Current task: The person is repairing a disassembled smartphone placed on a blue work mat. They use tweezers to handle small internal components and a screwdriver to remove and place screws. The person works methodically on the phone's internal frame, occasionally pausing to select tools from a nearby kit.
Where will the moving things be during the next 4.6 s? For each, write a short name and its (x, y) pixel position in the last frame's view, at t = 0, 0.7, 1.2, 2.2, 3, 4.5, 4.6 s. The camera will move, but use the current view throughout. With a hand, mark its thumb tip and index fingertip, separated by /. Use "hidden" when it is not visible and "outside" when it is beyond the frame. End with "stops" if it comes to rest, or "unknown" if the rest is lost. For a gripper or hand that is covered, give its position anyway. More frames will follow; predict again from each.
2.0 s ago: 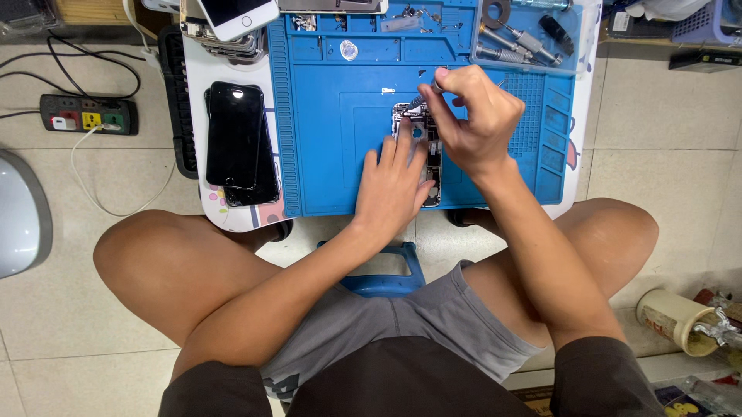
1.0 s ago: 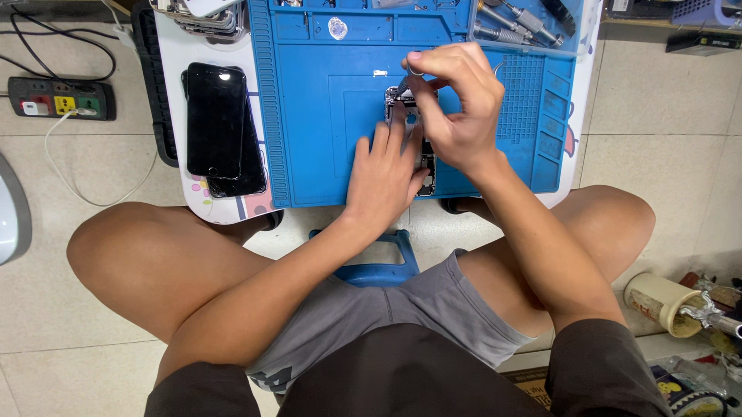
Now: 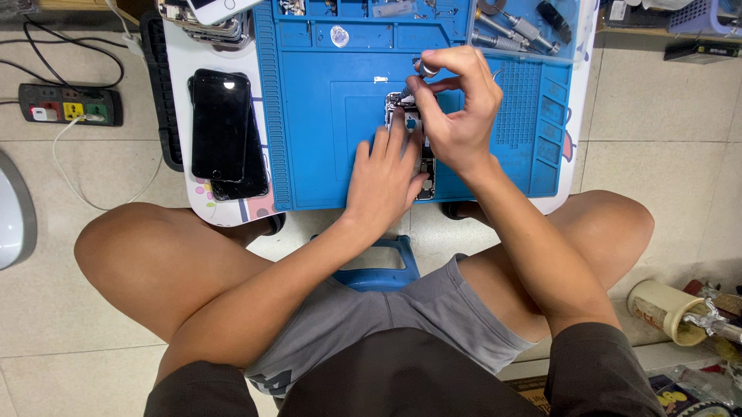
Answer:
blue and silver screwdriver: (415, 80) (442, 72) (476, 74) outside outside stops
curved metal tweezers: hidden hidden (500, 129) (500, 129) (499, 110) (503, 158) (501, 160)
tiny metal phone bracket: hidden hidden (417, 109) (414, 107) (395, 85) (436, 133) (435, 133)
left hand: (424, 174)/(415, 130) (424, 171)/(418, 129) (416, 119)/(414, 112) (408, 112)/(414, 109) (388, 89)/(391, 88) (426, 134)/(433, 130) (425, 135)/(433, 131)
right hand: (416, 74)/(423, 58) (455, 64)/(473, 41) (498, 60)/(534, 30) outside (482, 108)/(498, 109) (459, 146)/(454, 158) (457, 147)/(453, 159)

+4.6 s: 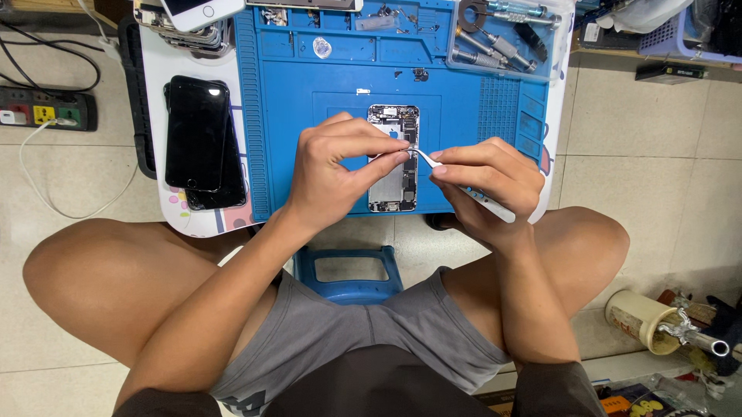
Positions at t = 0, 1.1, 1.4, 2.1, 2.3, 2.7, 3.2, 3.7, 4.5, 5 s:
curved metal tweezers: (466, 185) (449, 132) (405, 102) (387, 97) (382, 98) (379, 99) (381, 98) (383, 100) (435, 99) (461, 144)
tiny metal phone bracket: (413, 149) (404, 103) (369, 86) (356, 86) stops
left hand: (404, 151)/(411, 147) (363, 158)/(361, 129) (379, 177)/(365, 136) (373, 182)/(364, 139) (373, 181)/(365, 139) (374, 180)/(365, 138) (375, 180)/(366, 138) (374, 179)/(365, 138) (374, 181)/(366, 137) (389, 175)/(376, 126)
right hand: (435, 164)/(431, 175) (431, 114)/(433, 112) (393, 93)/(394, 88) (380, 91)/(380, 87) (374, 92)/(374, 87) (371, 91)/(371, 88) (370, 93)/(369, 89) (370, 93)/(370, 88) (412, 95)/(413, 86) (444, 161)/(455, 125)

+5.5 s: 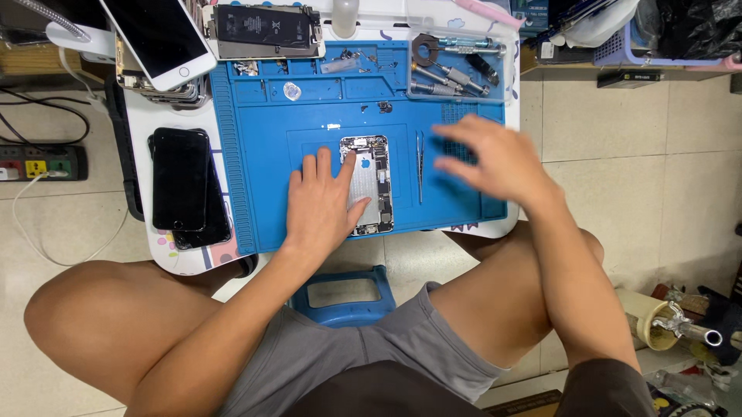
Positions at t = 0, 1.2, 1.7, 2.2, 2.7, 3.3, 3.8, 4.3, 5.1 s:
thick silver screwdriver: (460, 78) (460, 77) (514, 83) (477, 117) (475, 122) (473, 114) (411, 126) (389, 124) (441, 114)
left hand: (366, 202)/(350, 156) (371, 196)/(354, 146) (376, 198)/(360, 146) (370, 206)/(354, 153) (370, 203)/(352, 151) (372, 204)/(353, 158) (373, 203)/(355, 156) (372, 203)/(354, 157) (373, 174)/(367, 180)
right hand: (442, 159)/(439, 132) (467, 82)/(478, 84) (516, 83)/(516, 79) (465, 123)/(478, 109) (463, 129)/(483, 113) (460, 124)/(479, 98) (405, 131)/(426, 99) (380, 128)/(399, 103) (433, 110)/(461, 87)

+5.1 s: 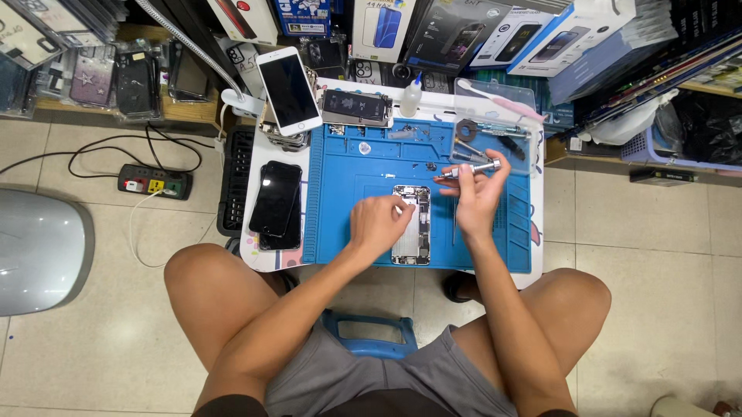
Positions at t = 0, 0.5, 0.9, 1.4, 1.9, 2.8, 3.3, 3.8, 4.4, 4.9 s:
thick silver screwdriver: (470, 169) (455, 179) (449, 179) (439, 181) (438, 178) (494, 159) (485, 165) (462, 179) (423, 182) (418, 183)
left hand: (413, 210)/(408, 215) (408, 213)/(401, 218) (409, 222)/(401, 218) (408, 231)/(401, 218) (403, 235)/(397, 219) (418, 238)/(404, 200) (413, 242)/(403, 202) stops
right hand: (464, 166)/(486, 153) (448, 176)/(470, 161) (442, 178)/(463, 162) (433, 179)/(453, 161) (429, 179)/(445, 160) (476, 158)/(498, 154) (482, 166)/(492, 166) (450, 182)/(471, 174) (412, 182)/(428, 178) (407, 185)/(422, 178)

